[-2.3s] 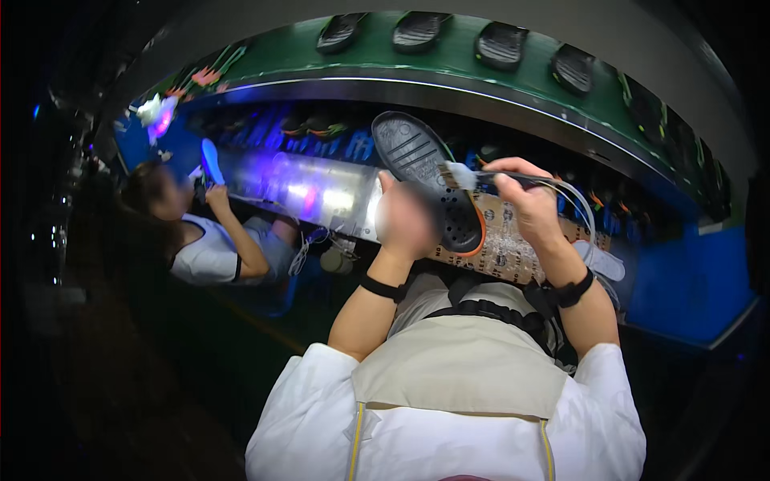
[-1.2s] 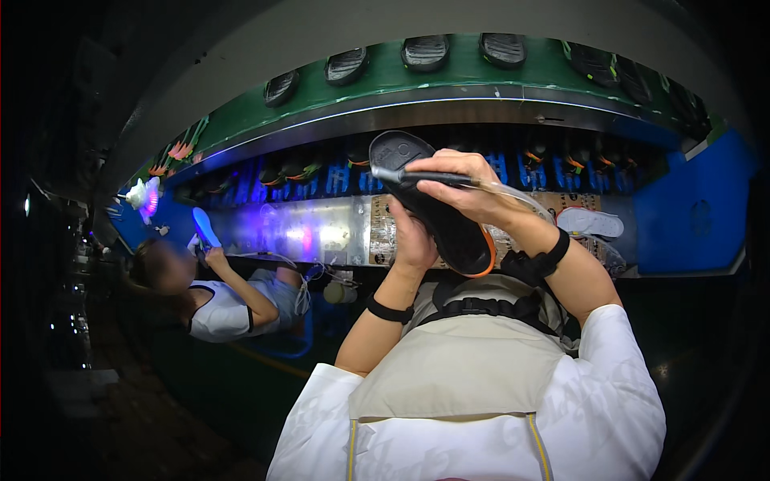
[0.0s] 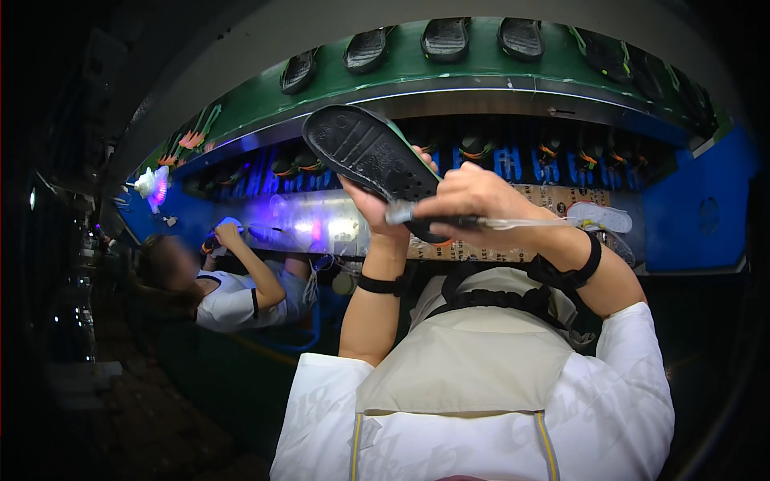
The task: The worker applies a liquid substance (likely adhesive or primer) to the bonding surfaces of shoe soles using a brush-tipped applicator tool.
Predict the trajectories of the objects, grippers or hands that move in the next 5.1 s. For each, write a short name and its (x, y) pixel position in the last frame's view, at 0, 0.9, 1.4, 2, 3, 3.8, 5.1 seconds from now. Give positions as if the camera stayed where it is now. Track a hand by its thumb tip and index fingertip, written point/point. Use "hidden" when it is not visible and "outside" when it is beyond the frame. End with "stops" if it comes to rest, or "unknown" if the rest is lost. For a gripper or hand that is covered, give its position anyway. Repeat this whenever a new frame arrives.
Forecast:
black shoe sole with orange and green trim: (379, 166) (379, 132) (448, 139) (395, 163) (421, 210) (421, 171) (381, 153)
brush-tipped applicator with tube: (443, 218) (452, 218) (456, 197) (449, 210) (451, 177) (448, 157) (429, 220)
left hand: (338, 166)/(407, 142) (309, 128)/(381, 97) (414, 92)/(450, 120) (361, 131)/(398, 135) (397, 221)/(432, 208) (394, 184)/(438, 165) (363, 184)/(399, 158)
right hand: (437, 233)/(420, 217) (453, 238)/(431, 222) (458, 213)/(436, 196) (454, 222)/(434, 209) (441, 180)/(440, 178) (444, 174)/(437, 162) (422, 221)/(401, 210)

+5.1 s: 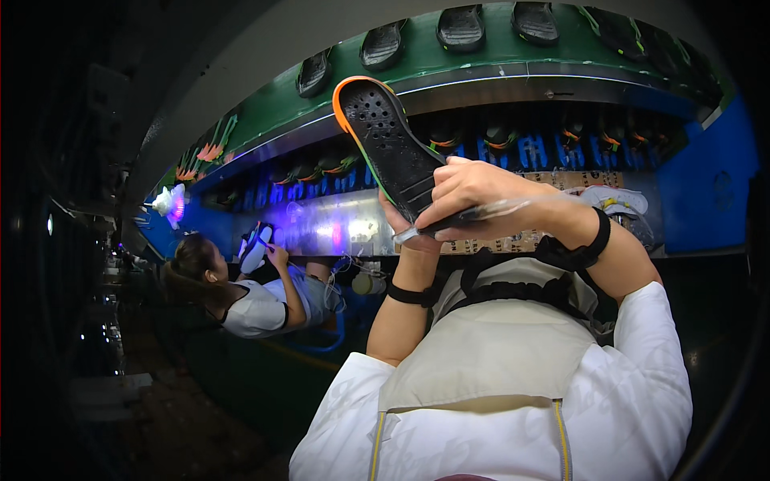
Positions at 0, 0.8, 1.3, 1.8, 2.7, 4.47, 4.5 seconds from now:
black shoe sole with orange and green trim: (395, 154) (383, 133) (435, 123) (463, 141) (439, 164) (427, 172) (428, 172)
brush-tipped applicator with tube: (448, 221) (465, 230) (471, 207) (480, 197) (478, 155) (467, 143) (469, 140)
left hand: (380, 186)/(414, 158) (338, 173)/(416, 137) (370, 136)/(438, 128) (411, 129)/(446, 130) (405, 175)/(444, 158) (411, 198)/(434, 175) (407, 197)/(434, 175)
right hand: (440, 223)/(418, 214) (467, 246)/(443, 236) (475, 227)/(452, 215) (487, 220)/(466, 208) (481, 165)/(466, 157) (463, 144)/(457, 138) (464, 141)/(459, 134)

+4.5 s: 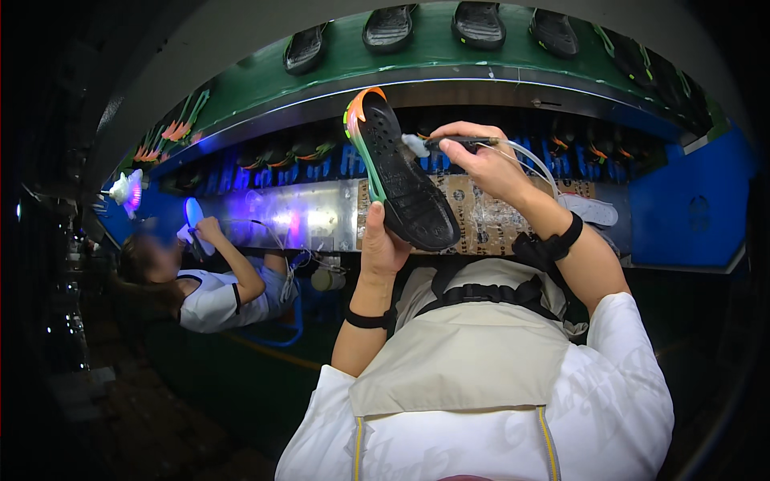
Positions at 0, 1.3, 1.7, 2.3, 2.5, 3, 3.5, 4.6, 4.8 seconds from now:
black shoe sole with orange and green trim: (399, 174) (337, 190) (253, 79) stops
black shoe sole with orange and green trim: hidden hidden hidden hidden hidden hidden (216, 138) (420, 185) (399, 172)
brush-tipped applicator with tube: (449, 142) (506, 181) (501, 186) (499, 177) (494, 174) (484, 167) (495, 162) (417, 147) (437, 184)
left hand: (376, 202)/(406, 177) (298, 203)/(349, 180) (243, 126)/(265, 116) (260, 100)/(251, 102) (241, 102)/(234, 107) (209, 113)/(205, 121) (227, 140)/(210, 145) (365, 174)/(408, 150) (351, 164)/(396, 143)
right hand: (443, 143)/(438, 134) (503, 184)/(497, 176) (498, 187)/(493, 180) (493, 177)/(489, 171) (490, 173)/(486, 168) (482, 168)/(479, 164) (494, 161)/(489, 157) (408, 150)/(401, 143) (431, 194)/(420, 181)

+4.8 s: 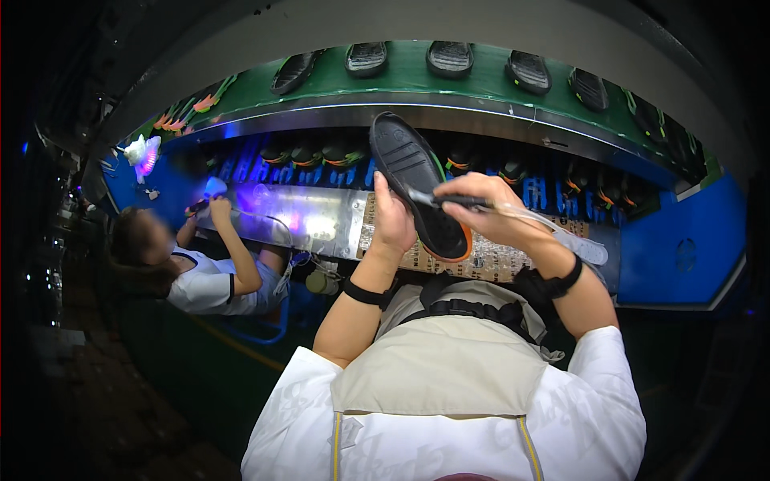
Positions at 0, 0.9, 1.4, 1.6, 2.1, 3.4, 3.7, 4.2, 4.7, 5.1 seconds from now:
black shoe sole with orange and green trim: (420, 186) (418, 195) (373, 167) (364, 155) (378, 132) (377, 242) (397, 223) (412, 190) (410, 176) (409, 182)
brush-tipped applicator with tube: (457, 201) (447, 183) (444, 239) (438, 217) (445, 203) (477, 200) (445, 195) (424, 153) (440, 141) (430, 139)
left hand: (377, 171)/(422, 159) (372, 177)/(418, 160) (328, 159)/(398, 143) (311, 155)/(389, 131) (312, 113)/(412, 106) (342, 237)/(382, 239) (376, 231)/(405, 222) (380, 199)/(418, 184) (381, 185)/(425, 169) (379, 191)/(423, 174)
right hand: (450, 209)/(442, 195) (446, 197)/(434, 181) (435, 247)/(420, 235) (438, 238)/(419, 220) (446, 233)/(427, 214) (474, 200)/(468, 197) (435, 196)/(432, 193) (412, 157)/(412, 146) (433, 149)/(428, 134) (413, 156)/(411, 137)

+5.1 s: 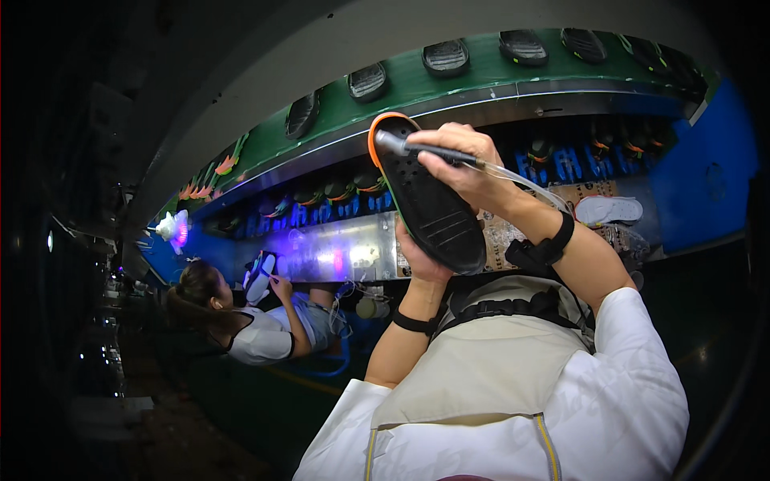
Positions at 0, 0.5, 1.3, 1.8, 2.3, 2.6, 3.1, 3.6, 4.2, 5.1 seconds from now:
black shoe sole with orange and green trim: (427, 196) (407, 184) (368, 175) (372, 162) (454, 156) (467, 166) (455, 154) (442, 156) (446, 199) (417, 198)
brush-tipped applicator with tube: (431, 150) (431, 216) (441, 232) (455, 219) (483, 235) (485, 224) (471, 244) (470, 244) (472, 170) (481, 185)
left hand: (401, 213)/(438, 185) (387, 211)/(417, 181) (348, 204)/(397, 165) (336, 187)/(405, 152) (403, 151)/(442, 147) (424, 148)/(449, 150) (408, 155)/(441, 149) (391, 159)/(449, 154) (411, 200)/(459, 190) (408, 223)/(421, 197)
right hand: (420, 172)/(412, 155) (422, 224)/(406, 214) (446, 248)/(425, 242) (468, 250)/(443, 239) (487, 255)/(461, 246) (490, 246)/(466, 240) (474, 253)/(454, 242) (471, 256)/(451, 244) (467, 182)/(452, 168) (473, 187)/(464, 183)

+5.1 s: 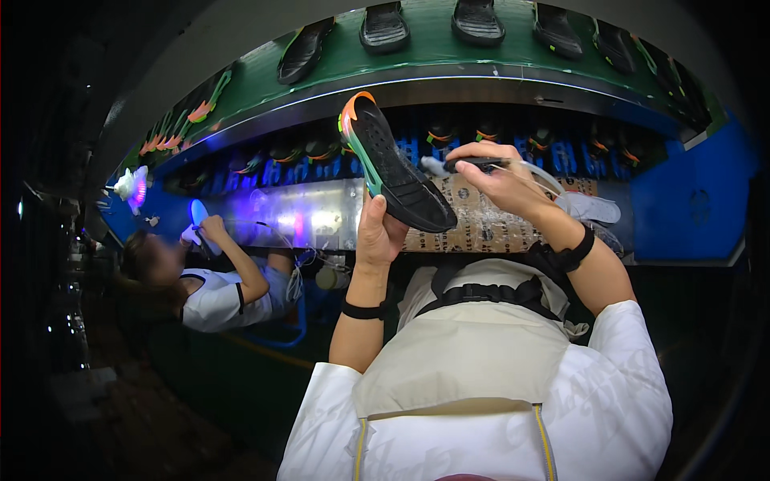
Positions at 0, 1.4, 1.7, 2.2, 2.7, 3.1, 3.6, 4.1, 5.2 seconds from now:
black shoe sole with orange and green trim: (392, 168) hidden hidden hidden (255, 80) stops
black shoe sole with orange and green trim: hidden hidden hidden hidden (213, 134) (316, 180) (411, 172) (416, 163) (409, 167)
brush-tipped applicator with tube: (467, 165) (490, 174) (492, 170) (485, 165) (494, 166) (502, 156) (441, 138) (461, 184) (434, 174)
left hand: (381, 196)/(397, 168) (261, 96)/(242, 99) (246, 100)/(232, 106) (221, 109)/(208, 117) (230, 134)/(225, 136) (322, 179)/(330, 158) (354, 175)/(406, 147) (368, 157)/(411, 136) (360, 159)/(400, 135)
right hand: (458, 166)/(448, 160) (487, 175)/(482, 171) (490, 171)/(486, 167) (482, 166)/(478, 161) (487, 170)/(482, 162) (499, 154)/(489, 147) (435, 140)/(423, 135) (456, 189)/(446, 171) (430, 188)/(419, 174)

